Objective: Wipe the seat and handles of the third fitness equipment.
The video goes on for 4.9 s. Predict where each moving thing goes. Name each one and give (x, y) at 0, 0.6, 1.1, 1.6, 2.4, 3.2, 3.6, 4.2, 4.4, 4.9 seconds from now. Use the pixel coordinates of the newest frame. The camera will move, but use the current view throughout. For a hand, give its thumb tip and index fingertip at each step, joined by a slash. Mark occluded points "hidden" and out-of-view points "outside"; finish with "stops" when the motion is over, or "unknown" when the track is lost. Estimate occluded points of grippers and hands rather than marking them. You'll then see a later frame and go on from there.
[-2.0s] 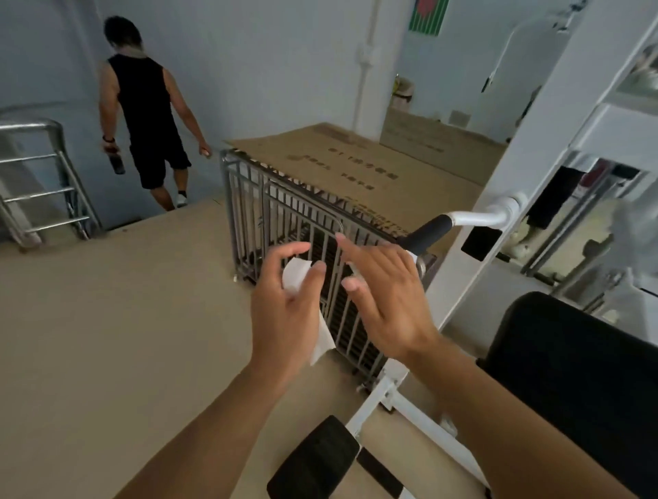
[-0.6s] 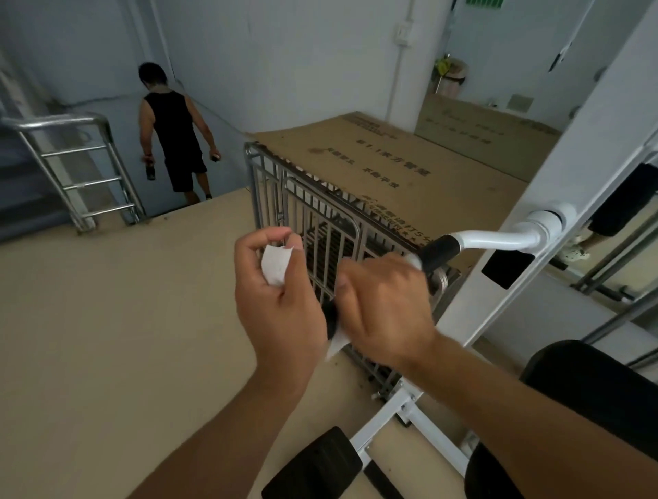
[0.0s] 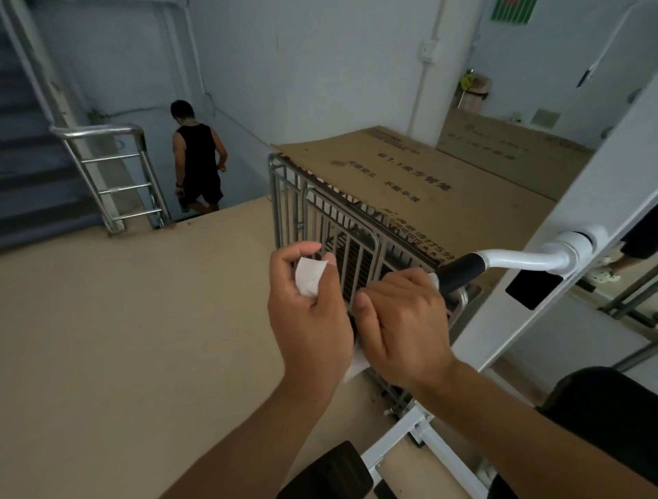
crumpled white wipe: (309, 277) (313, 274) (314, 273) (308, 274) (295, 281) (337, 267) (335, 265) (371, 315) (437, 398) outside
white wipe sheet: (359, 360) (370, 350) (374, 344) (408, 317) (394, 328) (360, 367) (412, 312) (502, 242) (572, 346) outside
left hand: (329, 255)/(322, 249) (334, 263)/(325, 254) (337, 261)/(329, 250) (331, 260)/(329, 253) (321, 266)/(311, 258) (362, 250)/(347, 235) (356, 251)/(346, 236) (395, 286)/(385, 269) (470, 379)/(464, 352) outside/(585, 483)
right hand: (362, 290)/(365, 323) (369, 289)/(374, 318) (387, 280)/(386, 312) (426, 262)/(419, 283) (413, 279)/(390, 293) (373, 308)/(360, 321) (432, 265)/(415, 288) (542, 200)/(508, 238) (608, 309)/(577, 362) outside

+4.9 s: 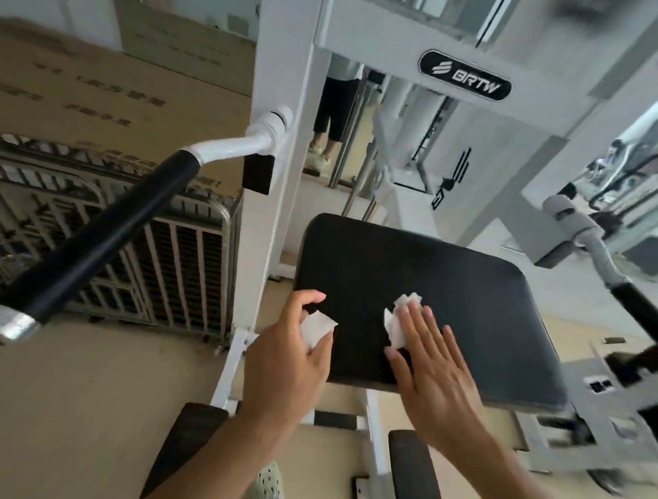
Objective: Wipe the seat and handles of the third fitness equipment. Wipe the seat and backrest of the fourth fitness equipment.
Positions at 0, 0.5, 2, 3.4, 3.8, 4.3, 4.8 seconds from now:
crumpled white wipe: (317, 328) (329, 330) outside hidden hidden hidden hidden
white wipe sheet: (402, 319) (372, 248) outside hidden hidden hidden hidden
left hand: (335, 327)/(324, 294) (329, 338)/(325, 296) outside unknown
right hand: (397, 349)/(407, 303) (372, 251)/(367, 226) outside unknown

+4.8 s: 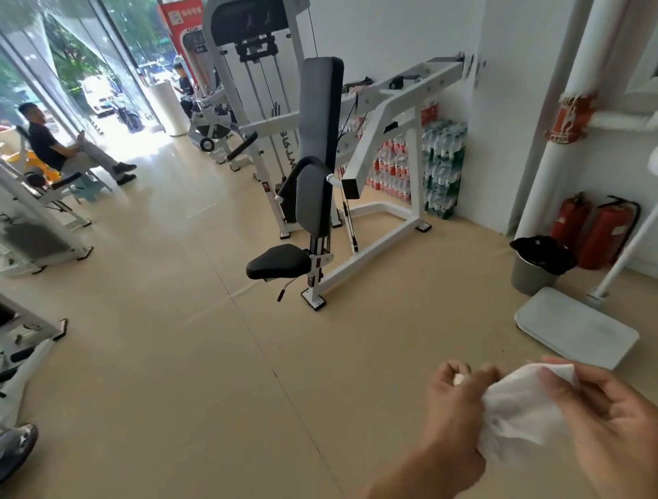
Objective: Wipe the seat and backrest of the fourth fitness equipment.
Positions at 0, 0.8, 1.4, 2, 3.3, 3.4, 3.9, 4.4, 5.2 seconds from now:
crumpled white wipe: (461, 381) (539, 300) (516, 251) (530, 241) (293, 241) (293, 248) (280, 198) (260, 179) (273, 191)
white wipe sheet: (522, 409) (554, 245) (542, 214) (559, 214) (311, 229) (313, 231) (295, 176) (283, 139) (290, 174)
left hand: (506, 385)/(479, 387) (541, 249)/(528, 268) (514, 204)/(515, 225) (554, 208)/(544, 227) (304, 221)/(308, 235) (303, 226)/(301, 234) (277, 183)/(282, 188) (265, 165)/(267, 167) (277, 181)/(282, 187)
right hand: (537, 377)/(539, 364) (569, 210)/(567, 223) (566, 194)/(556, 192) (554, 196)/(553, 183) (308, 226)/(310, 226) (316, 225)/(312, 223) (299, 167)/(294, 165) (287, 132)/(284, 136) (285, 170)/(293, 171)

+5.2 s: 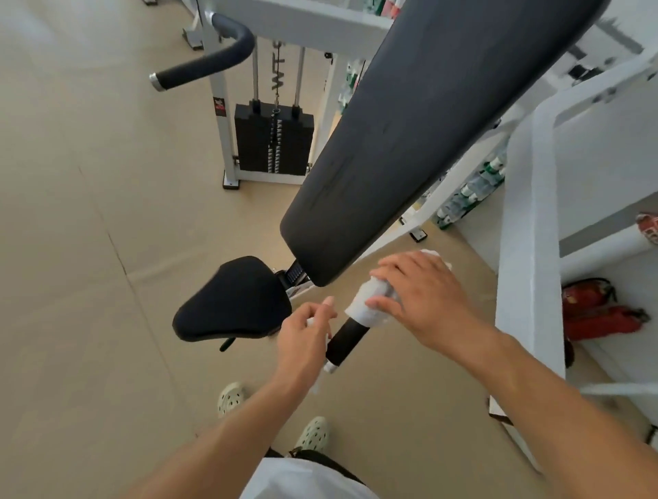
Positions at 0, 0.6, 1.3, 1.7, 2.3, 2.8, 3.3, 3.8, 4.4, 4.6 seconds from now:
crumpled white wipe: (313, 325) (327, 381) hidden hidden hidden hidden hidden hidden hidden hidden
white wipe sheet: (374, 299) (377, 296) (358, 325) (368, 315) (376, 291) (447, 306) (446, 310) (362, 313) (385, 284) (382, 290)
left hand: (328, 296)/(338, 318) (290, 310)/(313, 326) (293, 309)/(324, 329) (288, 302)/(310, 319) (279, 297)/(300, 312) (370, 268)/(366, 301) (357, 275)/(366, 283) (290, 293)/(300, 301) (259, 317)/(276, 329) (239, 324)/(257, 338)
right hand: (368, 296)/(373, 276) (376, 268)/(392, 286) (363, 330)/(333, 305) (371, 326)/(371, 289) (400, 257)/(408, 279) (454, 299)/(453, 314) (460, 307)/(457, 323) (319, 355)/(331, 358) (393, 254)/(402, 272) (380, 267)/(392, 279)

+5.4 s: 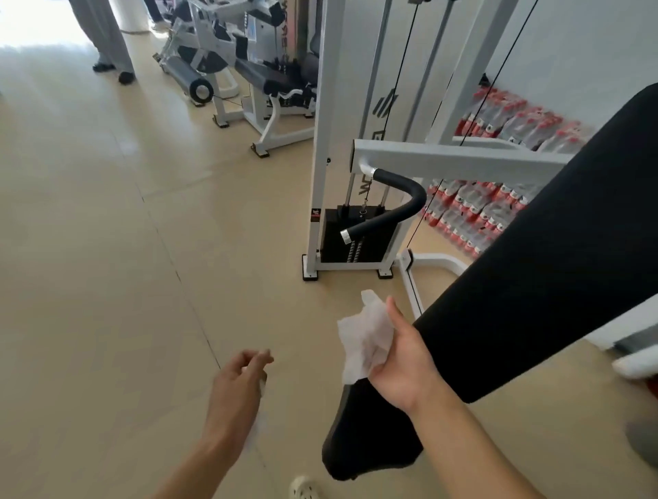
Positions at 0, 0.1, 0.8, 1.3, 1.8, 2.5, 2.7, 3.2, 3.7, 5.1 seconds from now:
crumpled white wipe: hidden hidden hidden (377, 129) (391, 140) (388, 142) (390, 143) (396, 154) hidden hidden
white wipe sheet: (365, 336) (357, 326) (422, 181) (393, 189) (381, 178) (396, 188) (400, 189) (406, 196) (403, 205) (398, 206)
left hand: (267, 353)/(276, 367) (276, 339)/(284, 352) (333, 189)/(335, 198) (389, 125)/(389, 127) (398, 134)/(398, 138) (398, 139)/(409, 130) (400, 139)/(409, 132) (406, 150)/(416, 147) (415, 168)/(431, 165) (413, 165)/(426, 162)
right hand: (385, 300)/(358, 307) (375, 295)/(355, 299) (416, 181)/(416, 185) (397, 189)/(410, 156) (370, 167)/(393, 185) (410, 181)/(416, 189) (412, 183)/(414, 193) (429, 186)/(418, 195) (414, 194)/(441, 199) (406, 198)/(435, 202)

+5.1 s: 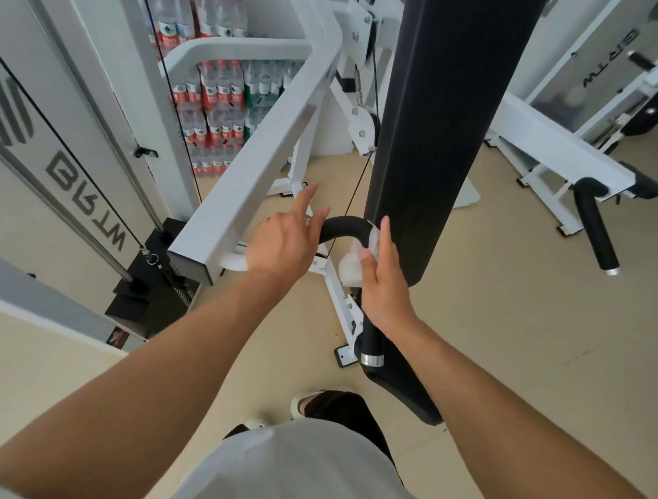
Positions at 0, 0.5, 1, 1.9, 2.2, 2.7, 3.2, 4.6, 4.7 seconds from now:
crumpled white wipe: hidden hidden hidden (317, 202) (418, 139) (472, 45) outside hidden hidden
white wipe sheet: (357, 261) (356, 258) (361, 310) (316, 271) (384, 241) (487, 64) (524, 8) (494, 56) (522, 8)
left hand: (322, 205)/(310, 181) (316, 203)/(309, 186) (307, 205)/(305, 198) (340, 175)/(344, 177) (443, 118)/(443, 123) (497, 27)/(485, 37) outside outside outside
right hand: (362, 248)/(383, 218) (358, 243)/(384, 210) (359, 295)/(393, 259) (313, 239)/(300, 221) (386, 209)/(376, 223) (469, 64)/(474, 40) (481, 9)/outside (468, 66)/(492, 34) (511, 10)/outside

